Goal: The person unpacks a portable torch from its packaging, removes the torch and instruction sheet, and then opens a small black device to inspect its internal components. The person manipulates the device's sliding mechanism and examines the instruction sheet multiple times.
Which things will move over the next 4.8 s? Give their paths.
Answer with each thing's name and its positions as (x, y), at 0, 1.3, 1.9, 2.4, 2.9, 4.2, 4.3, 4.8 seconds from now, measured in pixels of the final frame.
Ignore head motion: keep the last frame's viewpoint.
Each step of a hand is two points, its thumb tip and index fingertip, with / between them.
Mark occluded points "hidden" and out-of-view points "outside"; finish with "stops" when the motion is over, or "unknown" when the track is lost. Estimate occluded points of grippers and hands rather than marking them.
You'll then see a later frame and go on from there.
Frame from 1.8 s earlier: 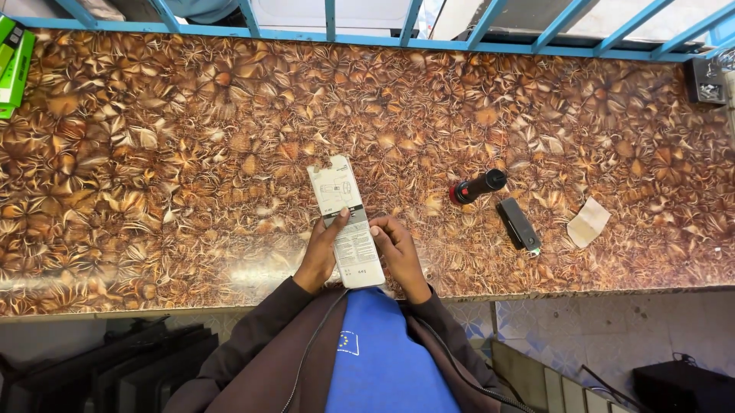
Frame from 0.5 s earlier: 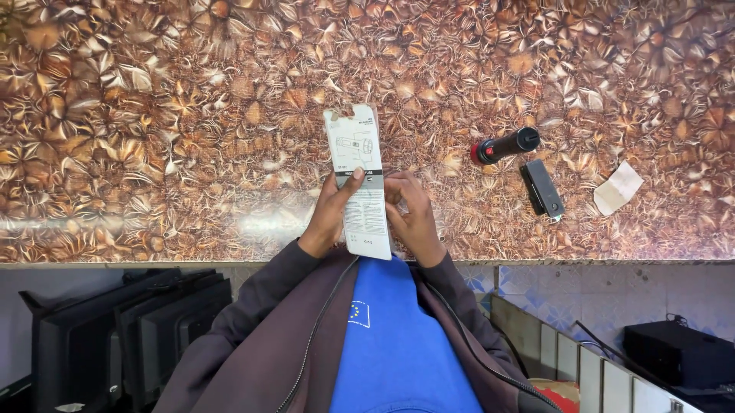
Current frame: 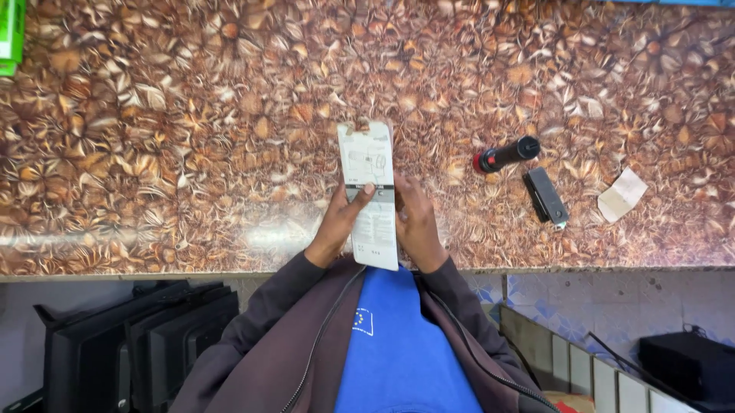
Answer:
white torch blister package: (369, 194) (359, 185) (354, 177) (338, 163) (328, 166) (330, 164) (327, 164) (322, 161)
left hand: (380, 183)/(372, 160) (372, 181)/(364, 162) (356, 177)/(352, 160) (341, 163)/(342, 155) (316, 159)/(329, 156) (330, 156)/(322, 148) (328, 157)/(321, 149) (334, 161)/(313, 143)
right hand: (387, 200)/(388, 171) (392, 186)/(386, 157) (392, 190)/(384, 172) (385, 208)/(385, 209) (388, 209)/(382, 204) (394, 207)/(391, 205) (394, 209)/(387, 208) (392, 204)/(389, 220)

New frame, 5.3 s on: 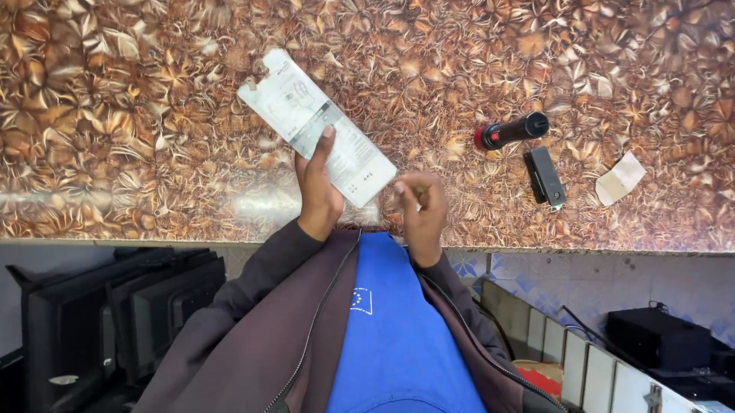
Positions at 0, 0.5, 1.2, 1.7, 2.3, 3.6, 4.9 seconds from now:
white torch blister package: (317, 127) (333, 129) (378, 159) (364, 175) (381, 193) (377, 161) (369, 151)
black stapler: (544, 176) (544, 176) (544, 176) (544, 176) (544, 176) (544, 176) (535, 194)
left hand: (327, 126)/(314, 112) (347, 137)/(334, 119) (389, 163)/(386, 140) (372, 134)/(361, 125) (394, 161)/(388, 137) (388, 187)/(398, 174) (381, 181)/(388, 165)
right hand: (404, 181)/(401, 176) (398, 184)/(397, 191) (400, 171)/(396, 175) (377, 184)/(382, 187) (415, 164)/(405, 165) (426, 152)/(420, 149) (549, 204)/(567, 194)

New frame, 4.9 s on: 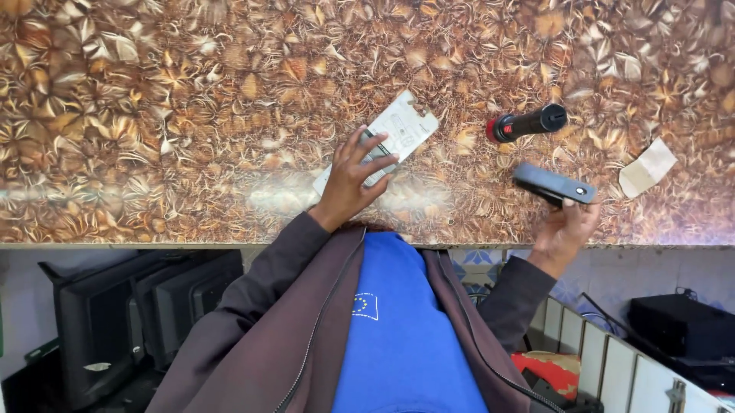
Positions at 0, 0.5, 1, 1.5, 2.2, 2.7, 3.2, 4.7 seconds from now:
white torch blister package: (376, 146) (380, 145) (385, 163) (384, 171) (382, 171) (390, 182) (386, 197) (376, 198)
black stapler: (554, 186) (438, 215) (433, 201) (430, 202) (433, 202) (445, 205) (457, 201) (453, 190)
left hand: (389, 177)/(396, 160) (386, 176)/(397, 162) (391, 196)/(402, 189) (391, 201)/(404, 195) (389, 202)/(402, 195) (394, 193)/(403, 178) (392, 195)/(400, 182) (433, 203)/(445, 166)
right hand: (568, 198)/(588, 186) (464, 185)/(439, 181) (421, 206)/(437, 185) (416, 204)/(440, 188) (426, 195)/(443, 183) (449, 188)/(451, 178) (464, 180)/(464, 170) (437, 197)/(444, 166)

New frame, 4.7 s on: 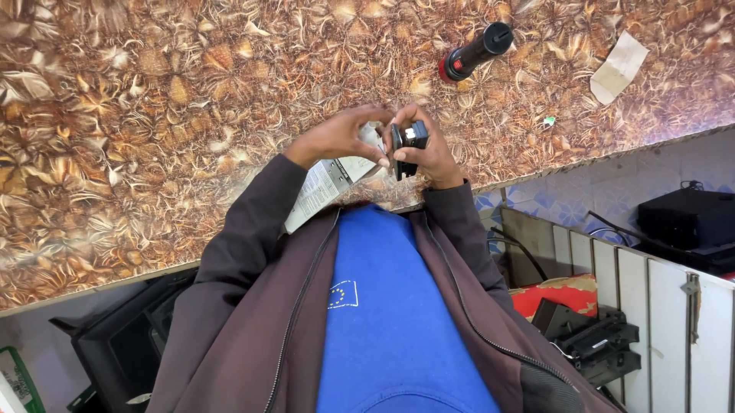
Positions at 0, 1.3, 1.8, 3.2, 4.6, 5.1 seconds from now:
black stapler: (407, 146) (410, 176) (408, 177) (404, 176) (401, 178) (396, 180)
left hand: (391, 165)/(397, 123) (390, 152)/(381, 141) (390, 153)/(382, 142) (387, 146)/(384, 142) (382, 188)/(384, 145) (384, 193)/(385, 163)
right hand: (392, 158)/(394, 123) (398, 167)/(395, 135) (401, 180)/(397, 139) (391, 174)/(392, 139) (388, 195)/(392, 152) (389, 194)/(391, 133)

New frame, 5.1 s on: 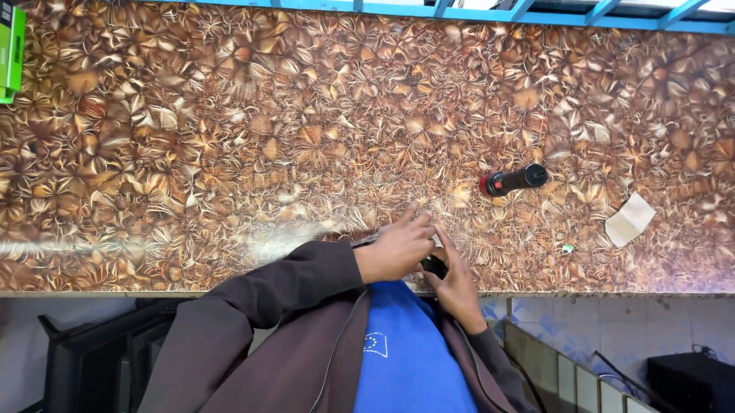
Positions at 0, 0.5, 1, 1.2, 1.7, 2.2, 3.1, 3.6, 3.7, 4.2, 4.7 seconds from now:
white torch blister package: hidden hidden (361, 257) (363, 251) (347, 223) (338, 211) (349, 207) stops
black stapler: (434, 266) (428, 265) (428, 252) (423, 249) (443, 245) (452, 247) (428, 251) (460, 257) (462, 259) (452, 251) (427, 247)
left hand: (418, 274)/(426, 249) (413, 271)/(424, 246) (410, 264)/(419, 233) (406, 247)/(415, 220) (379, 188)/(375, 180) (347, 172)/(336, 142) (423, 260)/(426, 229) (415, 252)/(407, 234) (418, 255)/(408, 236) (410, 241)/(414, 225) (388, 232)/(393, 223)
right hand: (424, 277)/(439, 225) (416, 275)/(424, 234) (416, 264)/(424, 216) (417, 262)/(421, 228) (438, 251)/(452, 220) (446, 247)/(442, 224) (427, 266)/(431, 235) (497, 263)/(507, 247) (497, 271)/(511, 253) (478, 275)/(493, 255) (435, 278)/(451, 264)

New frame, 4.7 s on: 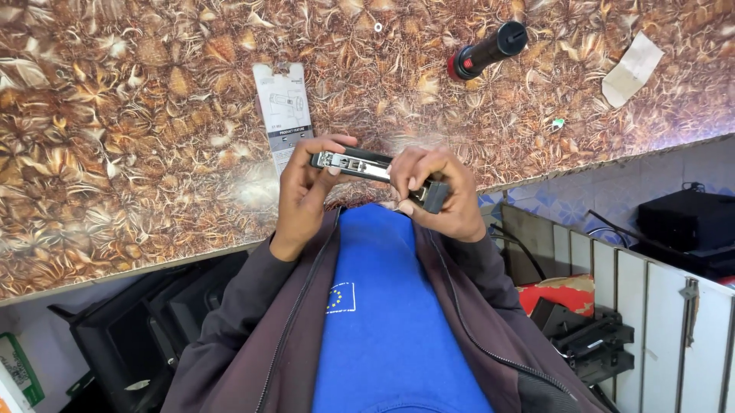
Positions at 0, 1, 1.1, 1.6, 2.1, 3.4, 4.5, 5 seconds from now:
black stapler: (381, 173) (365, 169) (364, 169) (361, 167) (361, 165) (367, 162) (326, 179) (312, 176)
left hand: (333, 164)/(336, 152) (330, 161)/(336, 138) (329, 161)/(329, 140) (321, 160)/(324, 149) (316, 161)/(323, 148) (331, 153)/(320, 124) (298, 140)/(329, 138) (276, 135)/(303, 126)
right hand: (395, 208)/(411, 188) (359, 207)/(375, 204) (359, 208)/(373, 205) (357, 211)/(369, 207) (357, 211)/(368, 207) (374, 199)/(392, 196) (350, 264)/(356, 265) (365, 271)/(361, 269)

